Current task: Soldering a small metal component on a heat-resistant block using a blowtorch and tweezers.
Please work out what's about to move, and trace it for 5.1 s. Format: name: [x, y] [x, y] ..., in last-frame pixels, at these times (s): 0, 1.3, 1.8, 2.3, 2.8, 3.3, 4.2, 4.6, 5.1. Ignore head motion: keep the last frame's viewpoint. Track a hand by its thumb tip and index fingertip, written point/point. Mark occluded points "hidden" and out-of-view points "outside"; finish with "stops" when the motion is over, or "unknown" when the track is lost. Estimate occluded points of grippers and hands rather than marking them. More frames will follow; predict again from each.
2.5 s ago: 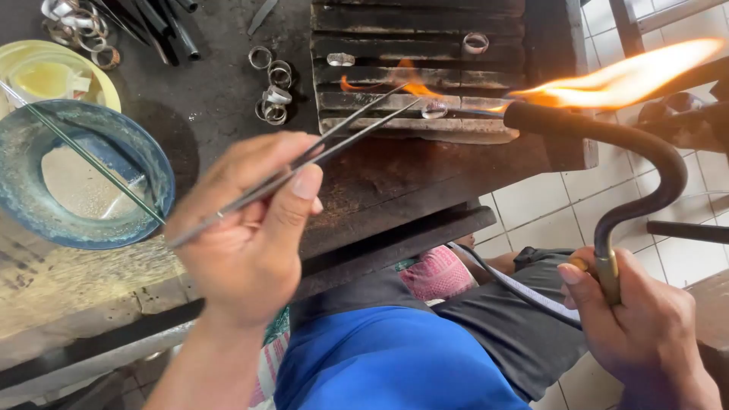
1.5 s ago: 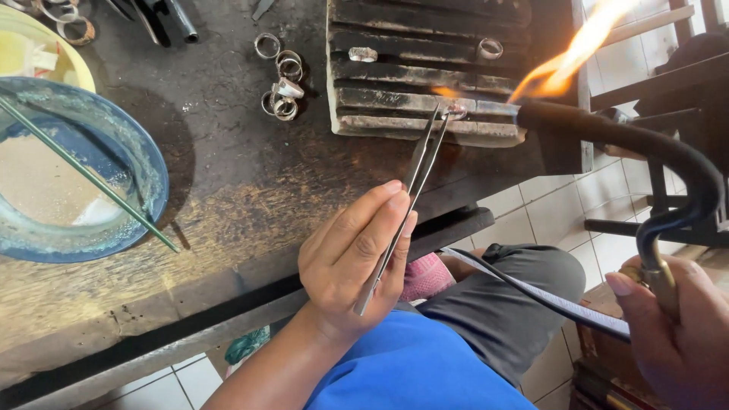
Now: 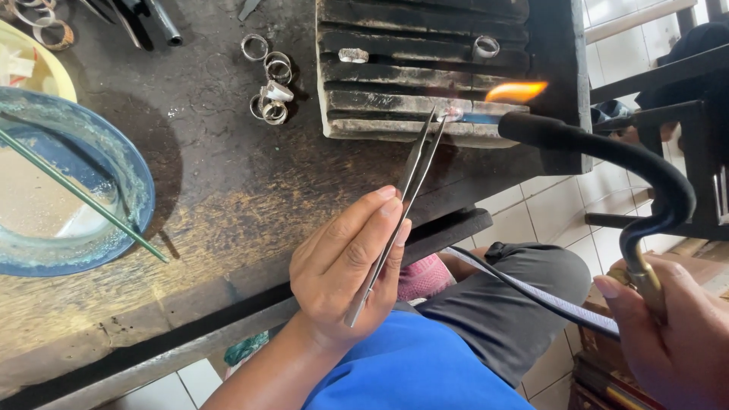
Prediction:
blowtorch with curved black neck: [674, 188] [673, 192] [683, 191] [703, 189] [711, 197] [696, 194] [695, 193] stops
right hand: [611, 284]/[615, 283] [620, 289]/[632, 276] [621, 284]/[633, 296] [627, 286]/[637, 289] [629, 298]/[632, 296] [617, 291]/[629, 292] [616, 291]/[630, 286] [611, 289]/[622, 294] [608, 289]/[624, 291]

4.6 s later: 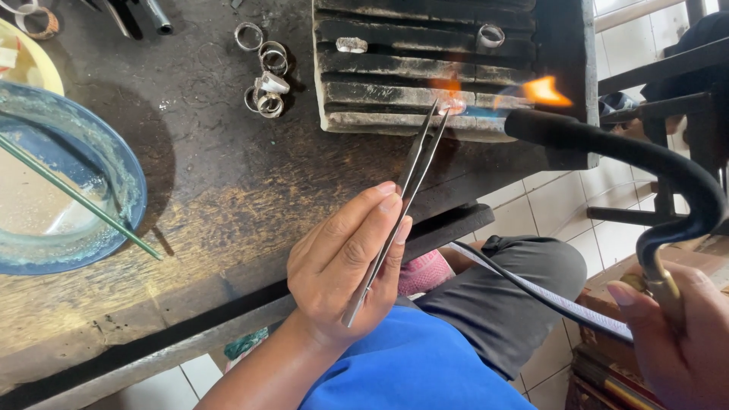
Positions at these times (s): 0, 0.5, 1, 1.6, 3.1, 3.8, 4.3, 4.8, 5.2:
blowtorch with curved black neck: [704, 191] [701, 192] [704, 189] [714, 134] [710, 194] [705, 190] [704, 191] [706, 187] [708, 184]
right hand: [615, 288]/[627, 293] [613, 289]/[628, 290] [615, 289]/[627, 298] [615, 277]/[604, 314] [616, 289]/[625, 286] [615, 288]/[624, 285] [612, 285]/[622, 284] stops

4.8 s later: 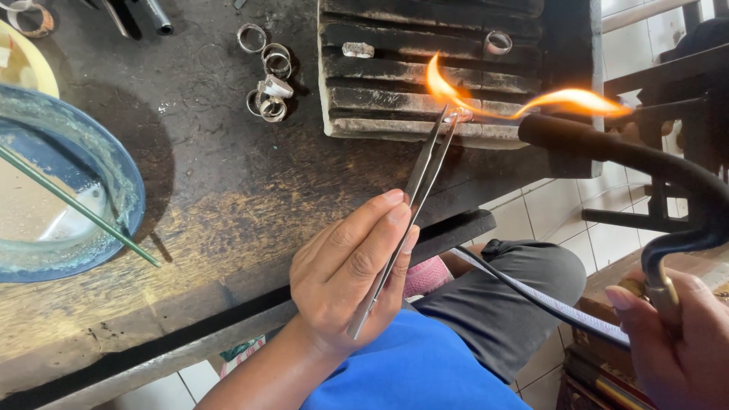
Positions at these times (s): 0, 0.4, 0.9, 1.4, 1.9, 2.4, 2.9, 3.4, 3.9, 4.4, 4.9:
metal tweezers: [403, 224] [401, 222] [400, 224] [392, 226] [424, 222] [437, 211] [435, 214] [446, 223] [453, 235] [451, 232] [444, 228]
blowtorch with curved black neck: [712, 199] [713, 197] [712, 194] [714, 217] [664, 153] [650, 139] [646, 139] [592, 176] [605, 180] [606, 185] [596, 191]
left hand: [411, 229]/[404, 216] [408, 228]/[402, 213] [407, 228]/[399, 214] [399, 237]/[388, 217] [425, 234]/[422, 212] [439, 221]/[434, 204] [434, 223]/[434, 209] [445, 235]/[444, 218] [452, 251]/[454, 236] [449, 244]/[452, 233] [442, 242]/[448, 229]
right hand: [616, 294]/[624, 293] [615, 292]/[624, 289] [616, 290]/[622, 292] [604, 264]/[589, 273] [553, 242]/[545, 249] [546, 232]/[538, 241] [545, 234]/[537, 245] [530, 259]/[531, 265] [539, 268]/[532, 262] [537, 271]/[533, 270] [534, 270]/[530, 273]

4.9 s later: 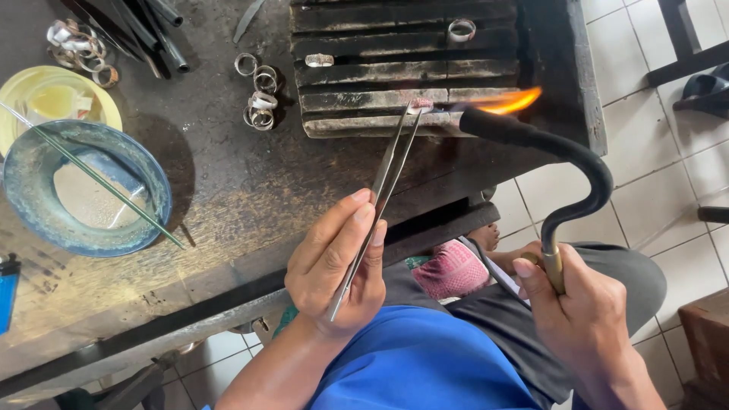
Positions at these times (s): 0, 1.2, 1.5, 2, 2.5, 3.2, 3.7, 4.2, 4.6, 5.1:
blowtorch with curved black neck: [599, 175] [605, 174] [614, 170] [605, 175] [613, 177] [628, 179] [623, 180] stops

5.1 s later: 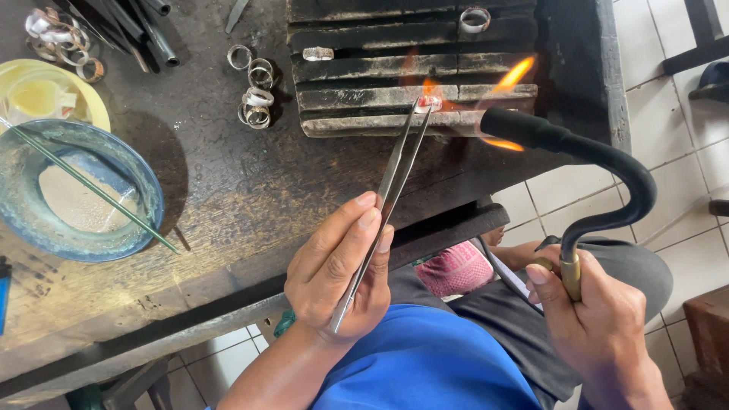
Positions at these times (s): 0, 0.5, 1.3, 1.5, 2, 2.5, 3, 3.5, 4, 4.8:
metal tweezers: [378, 218] [378, 218] [344, 228] [359, 216] [375, 210] [353, 219] [350, 221] [357, 237] [364, 190] [397, 12]
blowtorch with curved black neck: [642, 186] [649, 184] [698, 174] [596, 167] [701, 154] [600, 168] [626, 156] [635, 153] outside outside
silver ring: [429, 104] [429, 104] [429, 104] [429, 104] [432, 102] [422, 111] [422, 111] [422, 111] [442, 72] [509, 3]
left hand: [385, 231]/[374, 219] [384, 231]/[372, 219] [347, 238]/[335, 223] [366, 230]/[352, 215] [381, 222]/[371, 204] [359, 228]/[349, 214] [355, 230]/[341, 215] [360, 250]/[353, 238] [377, 188]/[374, 170] [430, 6]/outside
right hand: [541, 270]/[542, 271] [544, 268]/[545, 269] [548, 256]/[538, 266] [525, 258]/[528, 261] [554, 245]/[549, 254] [524, 259]/[531, 261] [533, 253]/[536, 253] [535, 249]/[534, 250] [586, 223]/[576, 230] [597, 206]/[589, 217]

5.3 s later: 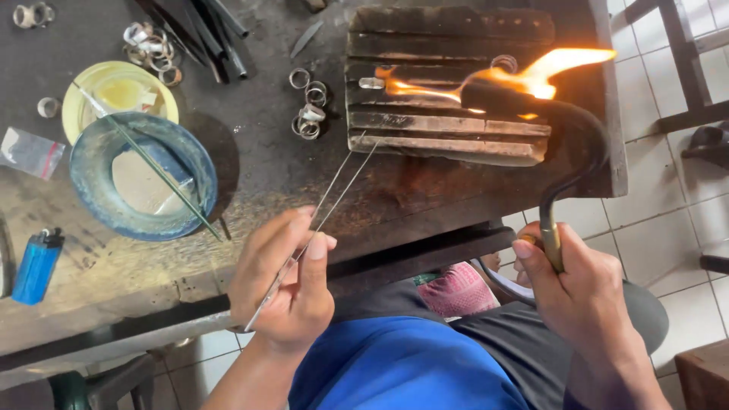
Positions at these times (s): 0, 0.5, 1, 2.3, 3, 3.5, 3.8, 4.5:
metal tweezers: [306, 233] [242, 238] [274, 274] [274, 253] [272, 252] [271, 253] [268, 254] [262, 235]
blowtorch with curved black neck: [595, 140] [449, 106] [496, 116] [547, 165] [523, 168] [522, 160] [529, 162] [552, 159]
left hand: [312, 239]/[302, 222] [252, 241]/[235, 228] [280, 281]/[275, 269] [285, 255]/[279, 240] [283, 253]/[279, 237] [282, 256]/[278, 240] [279, 254]/[275, 237] [266, 244]/[262, 221]
right hand: [524, 246]/[527, 245] [438, 229]/[446, 227] [457, 247]/[462, 246] [485, 275]/[494, 272] [493, 278]/[509, 275] [486, 272]/[503, 272] [485, 277]/[497, 280] [487, 277]/[497, 274]

